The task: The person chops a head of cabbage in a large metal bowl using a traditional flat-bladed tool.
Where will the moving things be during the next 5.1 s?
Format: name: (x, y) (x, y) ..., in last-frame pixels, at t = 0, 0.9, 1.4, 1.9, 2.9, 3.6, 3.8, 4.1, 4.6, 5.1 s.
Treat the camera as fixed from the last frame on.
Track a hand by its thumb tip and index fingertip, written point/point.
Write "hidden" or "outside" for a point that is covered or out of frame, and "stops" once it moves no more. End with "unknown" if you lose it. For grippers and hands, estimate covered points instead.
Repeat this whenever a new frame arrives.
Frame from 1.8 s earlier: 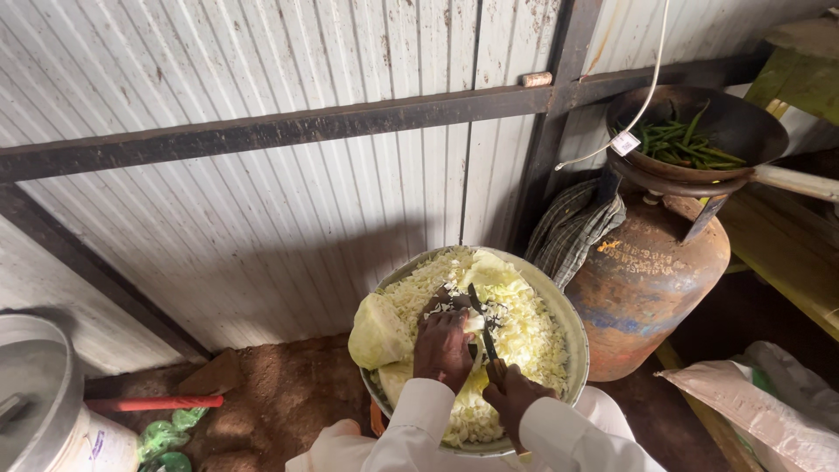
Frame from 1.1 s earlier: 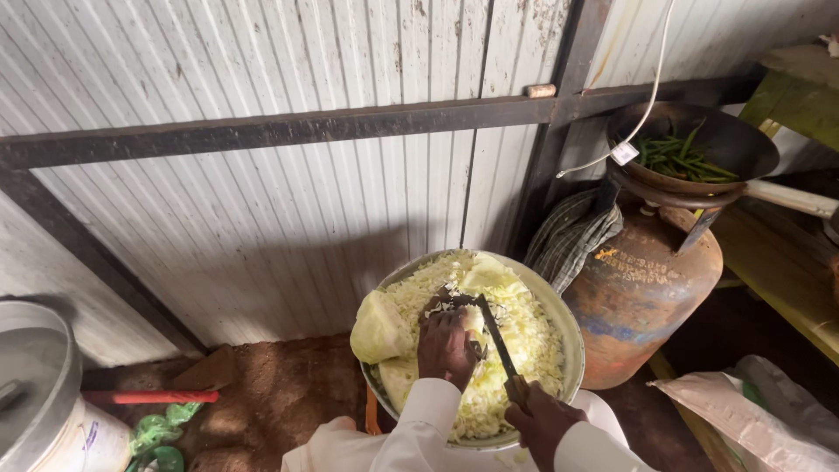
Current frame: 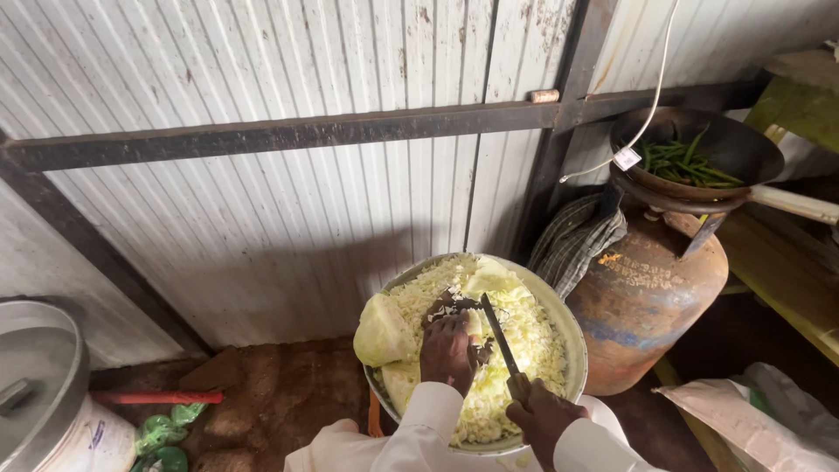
dark-bladed knife with wooden handle: (503, 346) (486, 365) (489, 350) (484, 344) (489, 352) (477, 362) (497, 376) (498, 350) (490, 356) (496, 362)
right hand: (510, 406)/(525, 407) (489, 405)/(511, 398) (494, 402)/(510, 406) (485, 388)/(507, 385) (496, 411)/(508, 404) (494, 414)/(483, 396) (504, 419)/(519, 414) (510, 406)/(523, 407) (492, 402)/(512, 401) (511, 414)/(516, 390)

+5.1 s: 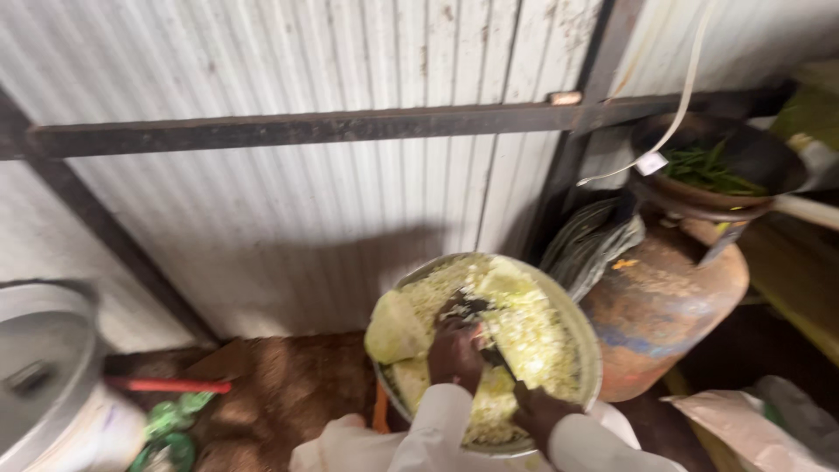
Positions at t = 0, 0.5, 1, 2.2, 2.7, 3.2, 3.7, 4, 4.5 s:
left hand: (475, 341)/(478, 326) (481, 342)/(485, 330) (475, 349)/(483, 333) (474, 343)/(481, 337) (476, 343)/(481, 337) (480, 338)/(487, 329) (477, 343)/(477, 316) (482, 359)/(481, 325) (475, 371)/(482, 326)
right hand: (521, 418)/(526, 394) (515, 413)/(534, 418) (501, 398)/(522, 395) (504, 410)/(521, 414) (498, 400)/(517, 385) (523, 412)/(541, 416) (523, 416)/(531, 414) (519, 419)/(528, 420) (521, 420)/(532, 428)

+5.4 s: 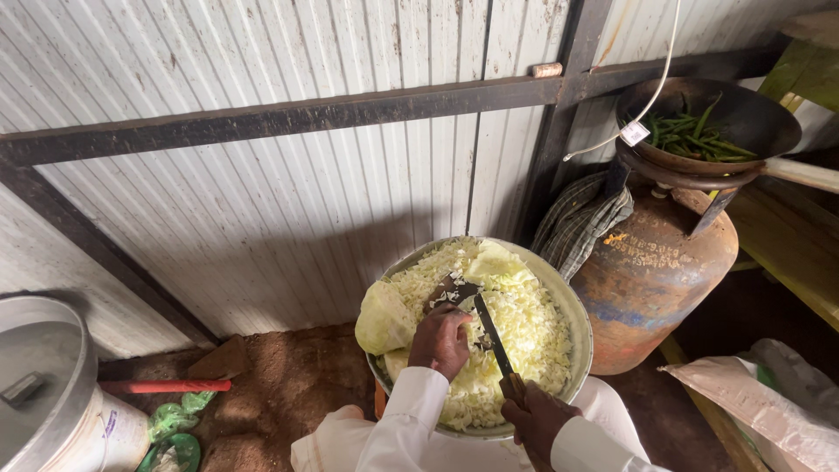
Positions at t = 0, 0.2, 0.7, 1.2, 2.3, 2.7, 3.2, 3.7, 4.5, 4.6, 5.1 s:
left hand: (459, 329)/(470, 319) (459, 320)/(466, 313) (459, 322)/(466, 314) (459, 321)/(468, 315) (450, 317)/(453, 307) (453, 317)/(459, 316) stops
right hand: (503, 401)/(513, 407) (501, 399)/(515, 410) (490, 385)/(504, 394) (497, 404)/(525, 380) (520, 398)/(520, 406) (495, 392)/(512, 393) (486, 398)/(501, 389) (493, 394)/(510, 400) (516, 404)/(532, 411) (505, 399)/(519, 404) (495, 396)/(514, 389)

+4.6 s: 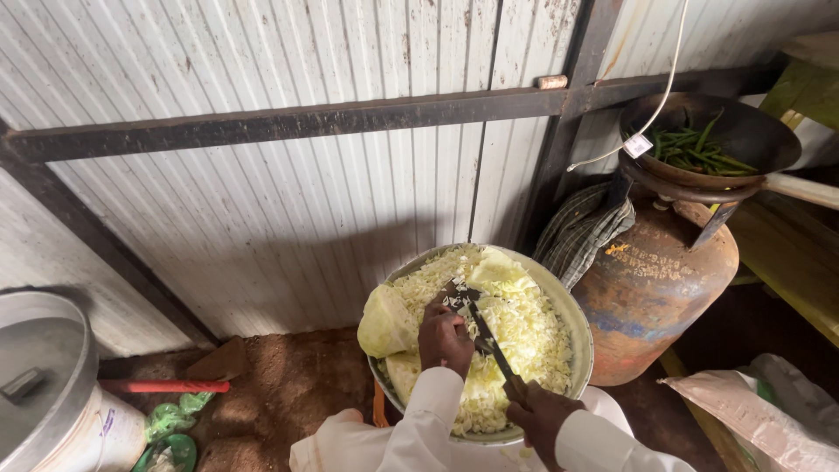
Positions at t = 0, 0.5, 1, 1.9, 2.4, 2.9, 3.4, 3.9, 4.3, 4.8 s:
dark-bladed knife with wooden handle: (498, 353) (486, 353) (525, 361) (581, 403) (567, 407) (562, 407) (543, 372) (511, 352) (490, 337) (492, 352)
left hand: (461, 325)/(464, 327) (457, 327)/(459, 323) (445, 306)/(456, 300) (549, 381)/(537, 307) (548, 356)/(542, 325) (510, 318)/(506, 305) (499, 303)/(494, 298) (486, 350)/(463, 292) (466, 339)/(467, 307) (453, 338)/(467, 310)
right hand: (509, 405)/(522, 410) (499, 402)/(517, 395) (543, 417)/(562, 420) (587, 471)/(595, 468) (574, 470)/(584, 468) (572, 471)/(579, 462) (546, 433)/(549, 424) (513, 403)/(522, 407) (492, 380)/(504, 387) (489, 398)/(512, 386)

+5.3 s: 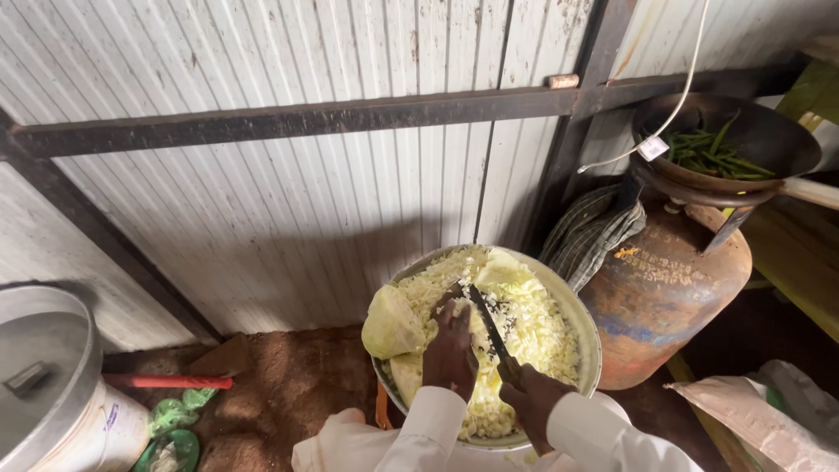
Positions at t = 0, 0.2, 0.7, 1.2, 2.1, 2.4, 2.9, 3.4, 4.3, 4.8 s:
dark-bladed knife with wooden handle: (494, 337) (480, 336) (485, 353) (489, 339) (495, 343) (481, 340) (483, 352) (490, 348) (509, 358) (557, 364)
left hand: (462, 340)/(464, 307) (459, 332)/(455, 312) (457, 338)/(459, 319) (456, 333)/(460, 317) (452, 332)/(459, 321) (456, 325)/(462, 324) (456, 329)/(461, 328) (455, 333)/(462, 330) (461, 337)/(465, 323) (518, 336)/(510, 298)
right hand: (500, 386)/(515, 392) (483, 382)/(497, 386) (536, 439)/(501, 405) (497, 390)/(515, 394) (505, 402)/(524, 402) (489, 391)/(505, 396) (493, 395)/(506, 395) (501, 403)/(516, 400) (528, 417)/(536, 411) (560, 425)/(562, 411)

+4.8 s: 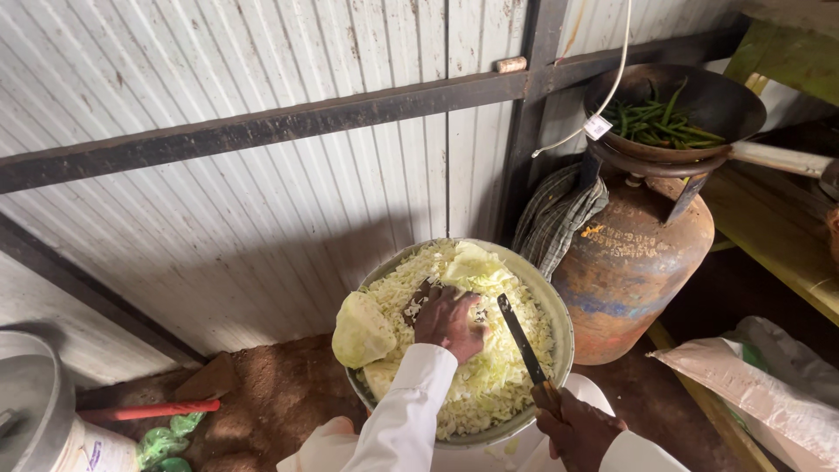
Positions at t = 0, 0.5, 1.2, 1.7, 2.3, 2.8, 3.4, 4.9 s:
dark-bladed knife with wooden handle: (527, 353) (496, 349) (466, 341) (479, 350) (458, 338) (462, 355) (460, 341) (434, 347)
left hand: (485, 330)/(475, 293) (457, 315)/(461, 309) (438, 325)/(443, 312) (430, 329)/(440, 312) (430, 317)/(436, 315) (428, 330)/(435, 319) (430, 325)/(435, 322) (388, 313)/(397, 282)
right hand: (534, 414)/(537, 398) (503, 404)/(506, 394) (470, 384)/(479, 391) (496, 407)/(507, 408) (468, 395)/(471, 392) (478, 408)/(497, 395) (468, 387)/(488, 391) (438, 381)/(447, 390)

